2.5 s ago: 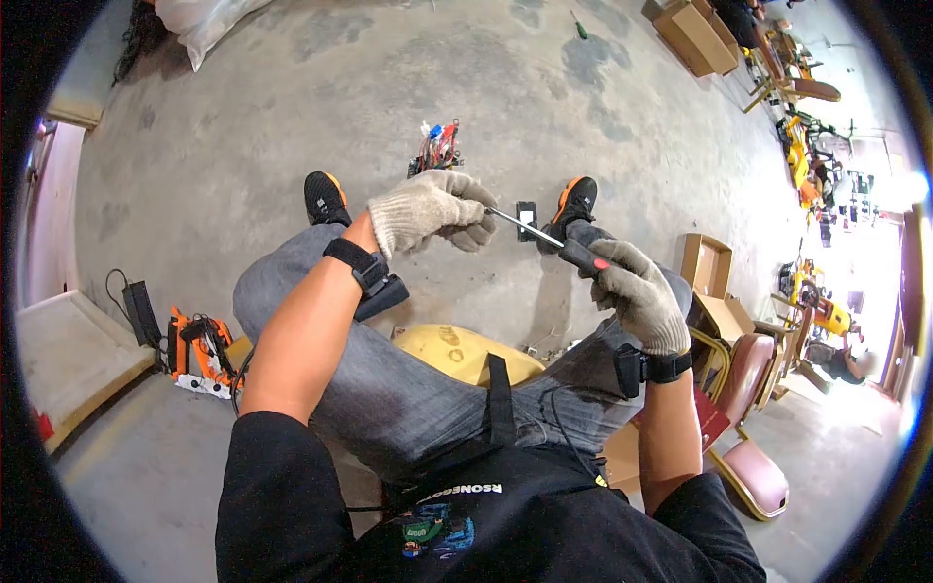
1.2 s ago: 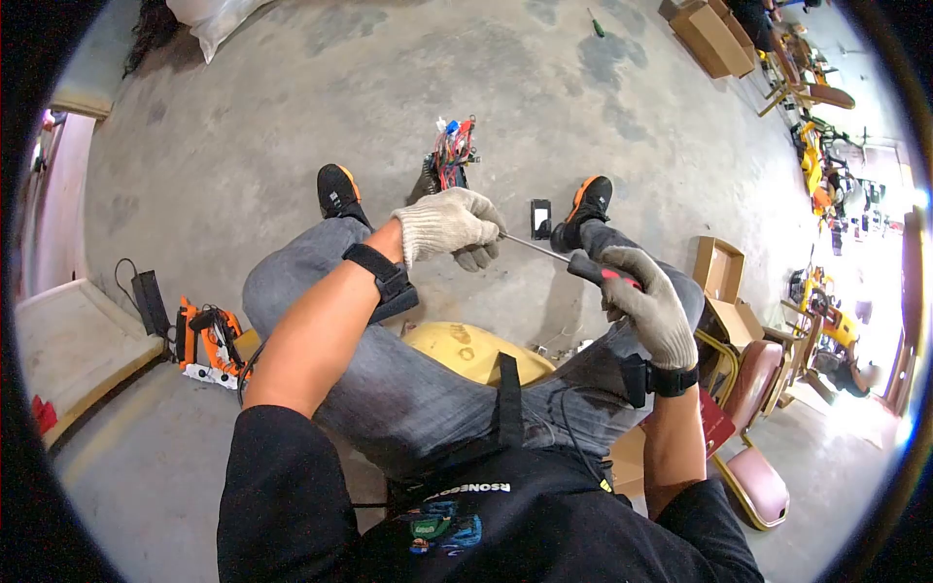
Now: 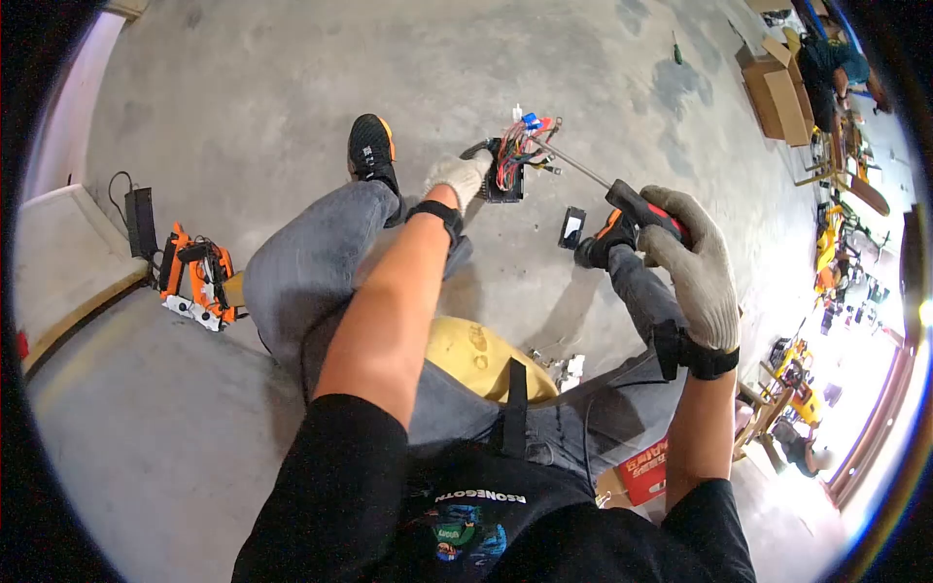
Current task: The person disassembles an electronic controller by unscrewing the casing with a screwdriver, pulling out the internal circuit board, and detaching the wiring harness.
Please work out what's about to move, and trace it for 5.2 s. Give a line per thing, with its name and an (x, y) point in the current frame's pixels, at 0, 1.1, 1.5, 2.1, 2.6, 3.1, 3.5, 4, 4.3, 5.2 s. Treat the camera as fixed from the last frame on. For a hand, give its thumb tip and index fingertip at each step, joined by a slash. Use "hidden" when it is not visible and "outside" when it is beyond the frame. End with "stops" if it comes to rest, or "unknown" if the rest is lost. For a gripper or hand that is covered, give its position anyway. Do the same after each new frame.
screwdriver with black and red handle: (612, 189) (545, 129) (509, 122) (505, 125) (502, 126) stops
finned metal controller with colored wires: (509, 163) (504, 153) (493, 153) stops
left hand: (487, 155)/(461, 166) (525, 170)/(480, 148) (520, 169)/(474, 147) (517, 169)/(473, 149) stops
right hand: (651, 231)/(645, 200) (586, 155)/(583, 128) (538, 135)/(529, 113) (530, 141)/(522, 116) stops

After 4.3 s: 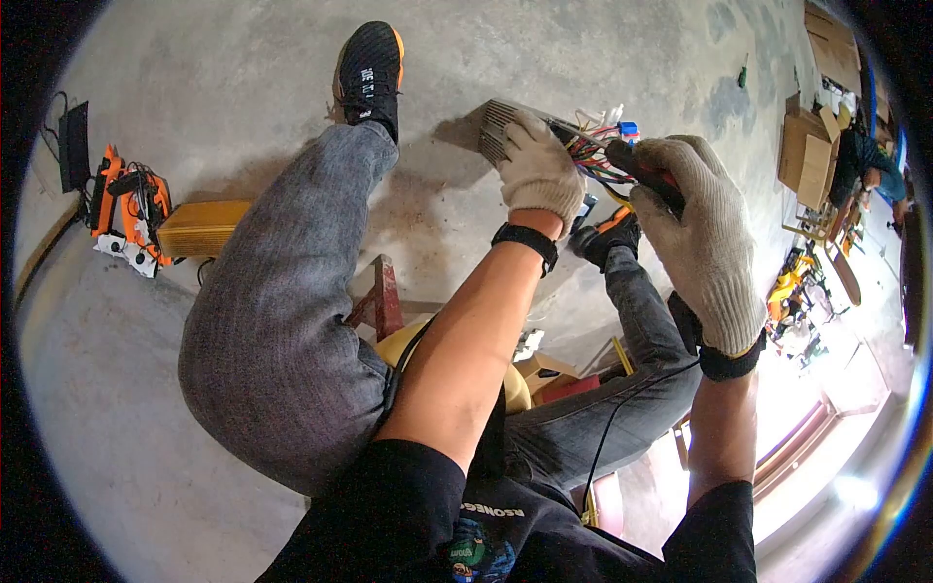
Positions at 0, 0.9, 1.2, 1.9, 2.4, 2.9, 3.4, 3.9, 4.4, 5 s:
screwdriver with black and red handle: (615, 150) (610, 149) (606, 146) (596, 139) (603, 141) (604, 133) (602, 145) (605, 136) (604, 140) (599, 143)

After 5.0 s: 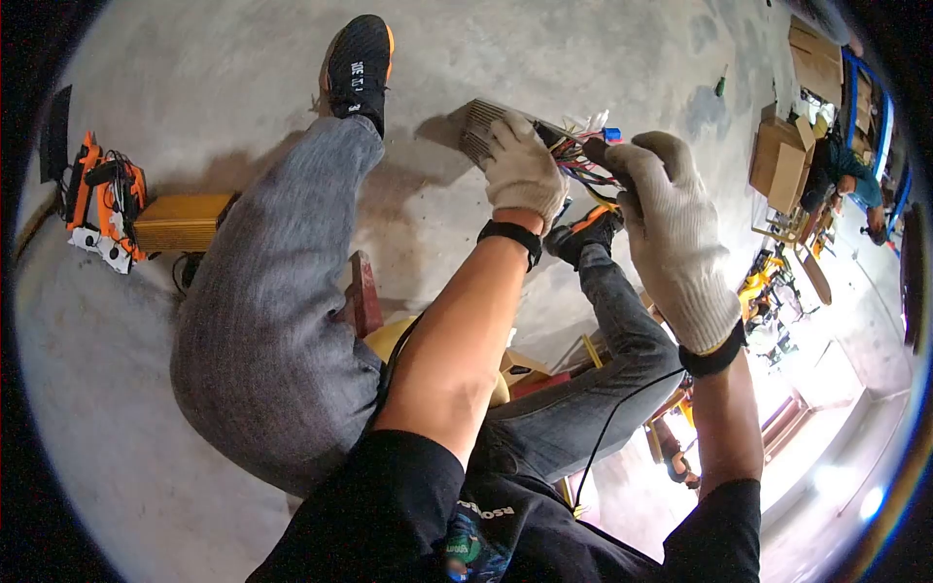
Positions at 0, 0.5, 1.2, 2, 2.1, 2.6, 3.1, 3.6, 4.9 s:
screwdriver with black and red handle: (592, 147) (594, 146) (595, 148) (632, 171) (693, 201) (630, 311) (539, 287) (514, 281) (515, 277)
finned metal controller with colored wires: (531, 137) (531, 138) (531, 138) (536, 142) (541, 145) (606, 203) stops
left hand: (545, 157)/(504, 114) (545, 159)/(505, 115) (546, 158)/(506, 117) (547, 161)/(508, 115) (555, 168)/(506, 119) (598, 192)/(558, 121) (589, 256)/(575, 213) (565, 255)/(547, 242) (559, 255)/(549, 241)
right hand: (623, 187)/(626, 145) (628, 180)/(628, 146) (624, 178)/(628, 146) (669, 208)/(665, 182) (720, 253)/(707, 223) (644, 327)/(631, 327) (542, 294)/(535, 295) (518, 296)/(515, 287) (518, 289)/(515, 286)

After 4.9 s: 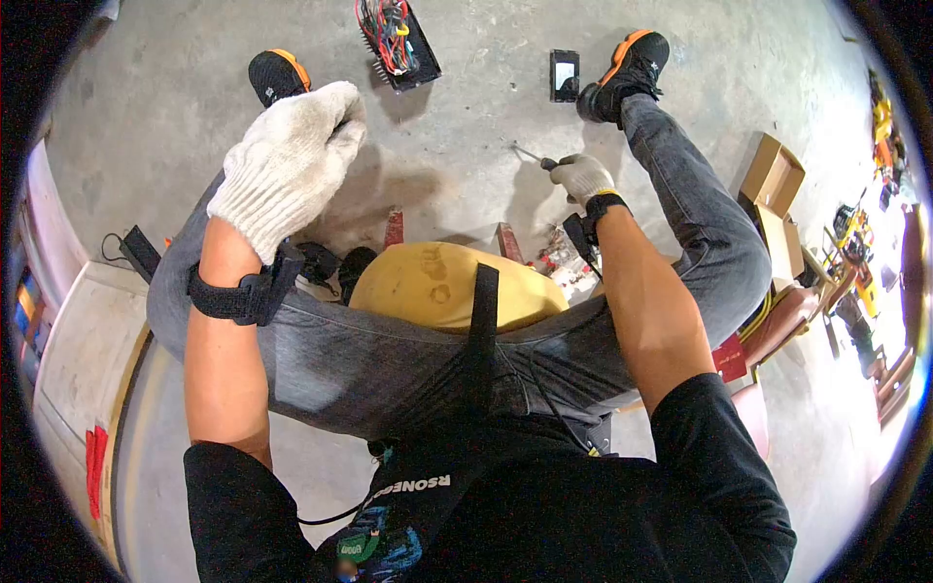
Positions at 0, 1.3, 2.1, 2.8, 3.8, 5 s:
screwdriver with black and red handle: (547, 163) (547, 147) (521, 240) (534, 247) (526, 251) (527, 201)
left hand: (351, 126)/(343, 121) (350, 126)/(351, 115) (334, 174)/(375, 127) (350, 180)/(387, 160) (326, 173)/(356, 146) (339, 156)/(363, 121)
right hand: (553, 174)/(558, 173) (560, 162)/(561, 153) (585, 310)/(570, 236) (596, 319)/(582, 245) (591, 321)/(569, 249) (619, 289)/(634, 204)

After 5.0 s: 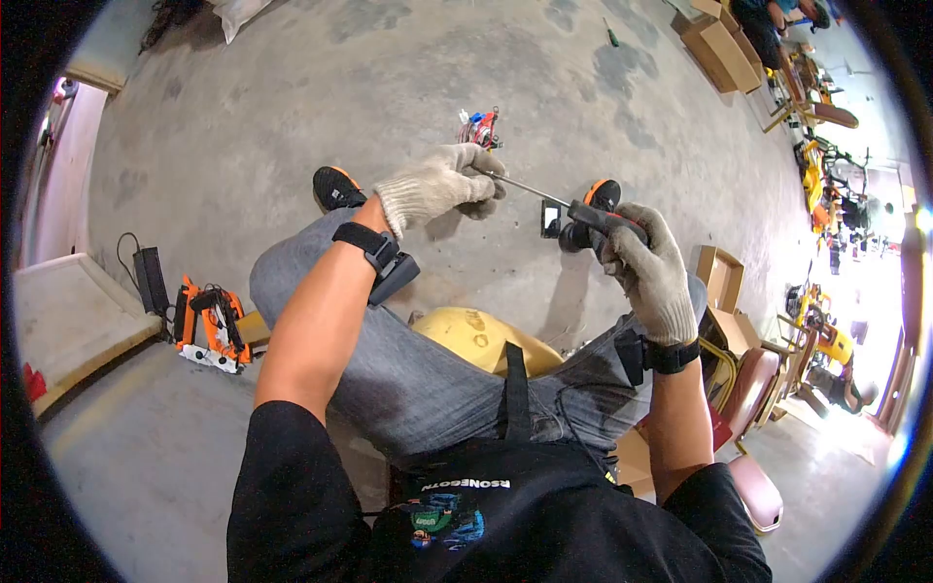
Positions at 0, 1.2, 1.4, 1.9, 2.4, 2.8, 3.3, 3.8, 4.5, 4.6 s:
screwdriver with black and red handle: (573, 210) (464, 159) (462, 159) (462, 159) (456, 160) (462, 158) (463, 155) (463, 157) (458, 162) (457, 164)
left hand: (491, 182)/(497, 175) (377, 105)/(371, 100) (377, 103)/(372, 98) (378, 104)/(375, 98) (378, 94)/(371, 97) (377, 96)/(373, 99) (382, 99)/(374, 97) stops
right hand: (617, 232)/(614, 211) (485, 167)/(475, 146) (483, 167)/(475, 146) (482, 167)/(473, 146) (475, 166)/(459, 147) (473, 161)/(470, 140) (478, 167)/(475, 144) (463, 162)/(477, 150) (480, 178)/(467, 166) (479, 174)/(467, 165)

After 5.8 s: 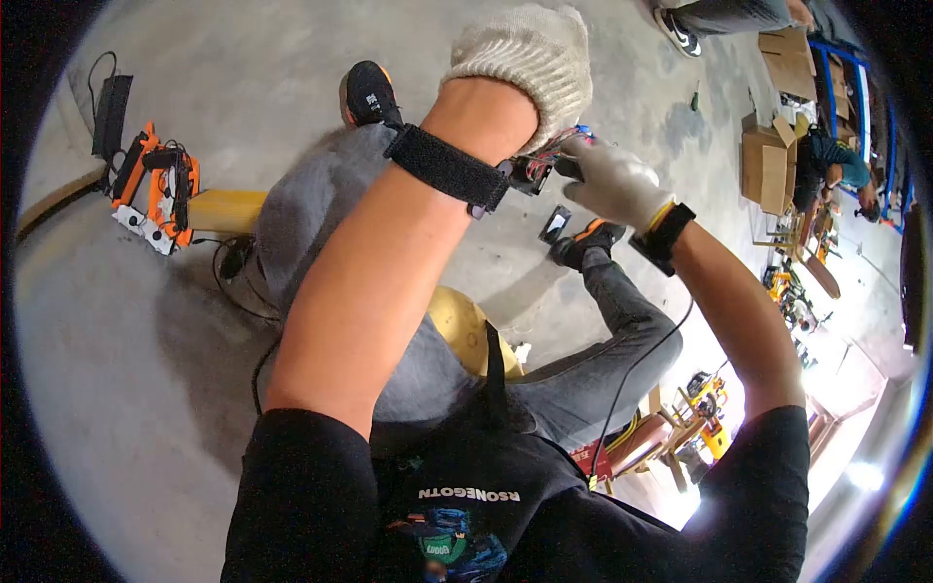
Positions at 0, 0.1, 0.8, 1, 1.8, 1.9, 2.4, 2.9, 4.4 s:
screwdriver with black and red handle: (563, 166) (555, 162) (555, 163) (560, 164) (575, 166) (578, 163) (564, 159) (558, 157) (592, 193)
left hand: (563, 57)/(545, 43) (562, 57)/(545, 42) (562, 80)/(547, 68) (556, 130)/(552, 110) (542, 160)/(541, 136) (537, 161)/(536, 140) (534, 146)/(532, 129) stops
right hand: (576, 175)/(572, 166) (575, 184)/(559, 163) (581, 180)/(570, 165) (575, 180)/(573, 187) (564, 174)/(572, 181) (567, 179)/(574, 182) (580, 172)/(573, 167) (582, 180)/(571, 166) (602, 213)/(599, 194)

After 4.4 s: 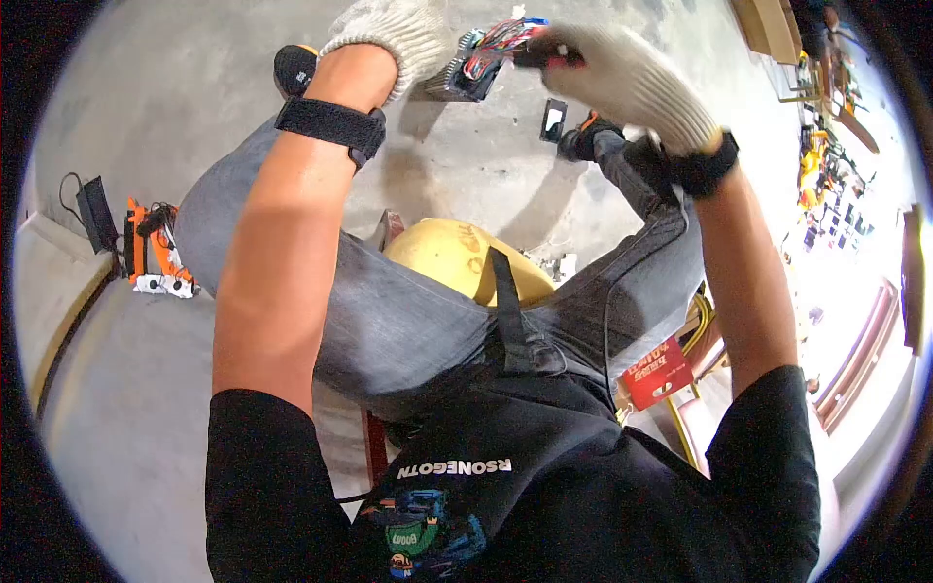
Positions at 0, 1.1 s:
screwdriver with black and red handle: (528, 57) (461, 161)
right hand: (548, 73)/(541, 56) (469, 170)/(468, 168)

